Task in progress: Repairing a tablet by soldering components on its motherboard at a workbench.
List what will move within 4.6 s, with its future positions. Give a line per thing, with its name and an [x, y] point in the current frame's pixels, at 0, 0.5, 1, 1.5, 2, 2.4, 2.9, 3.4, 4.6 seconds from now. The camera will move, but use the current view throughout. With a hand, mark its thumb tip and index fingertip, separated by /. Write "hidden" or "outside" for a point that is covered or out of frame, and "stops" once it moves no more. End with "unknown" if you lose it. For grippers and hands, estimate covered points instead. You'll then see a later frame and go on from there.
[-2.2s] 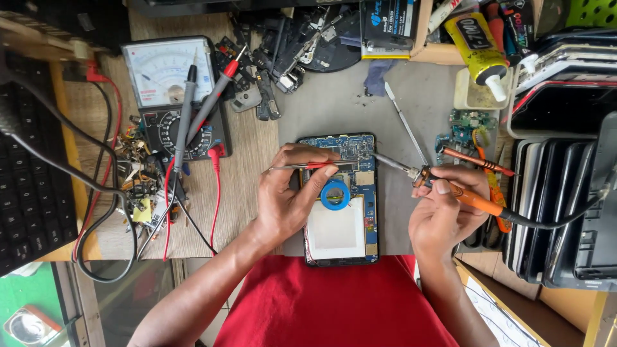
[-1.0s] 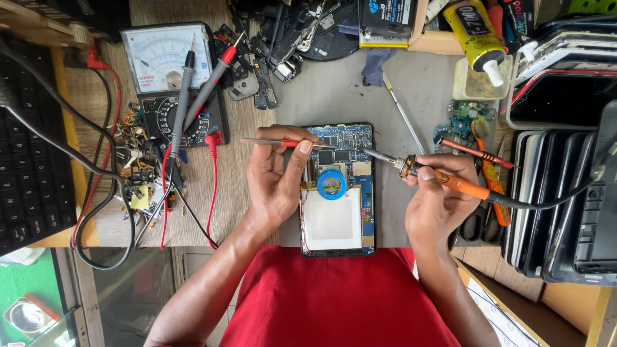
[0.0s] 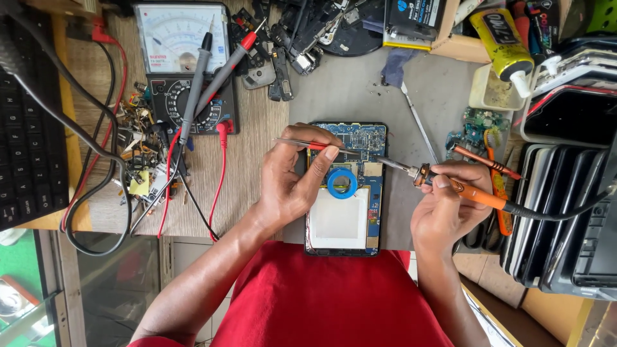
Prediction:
orange-handled soldering iron: [454, 185] [458, 186] [458, 186] [459, 186] [439, 184] [428, 184] stops
red-handled tweezers: [315, 147] [321, 149] [324, 148] [305, 136] [294, 135] [295, 133] [295, 133] [297, 135] [302, 137]
left hand: [332, 148]/[330, 141] [338, 152]/[337, 144] [338, 152]/[338, 143] [319, 138]/[317, 131] [308, 136]/[308, 130] [310, 135]/[309, 128] [309, 135]/[309, 127] [311, 136]/[311, 131] [316, 138]/[316, 135]
right hand: [441, 179]/[442, 175] [441, 177]/[443, 174] [442, 175]/[444, 173] [443, 176]/[446, 173] [426, 177]/[432, 173] [415, 177]/[418, 174] [412, 177]/[418, 173] stops

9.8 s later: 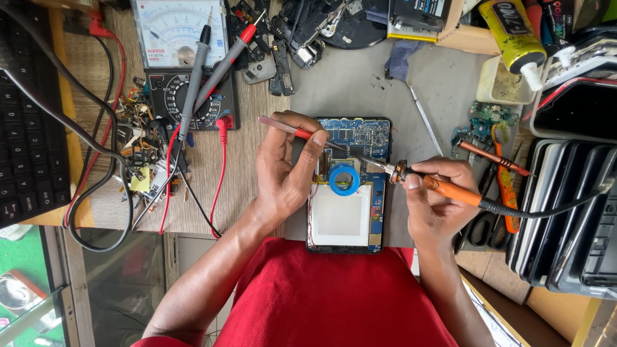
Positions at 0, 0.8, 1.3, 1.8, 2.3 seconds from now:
orange-handled soldering iron: [430, 183] [566, 193] [596, 125] outside outside
right hand: [412, 173]/[421, 169] [556, 177]/[566, 176] [584, 112]/[597, 100] outside outside

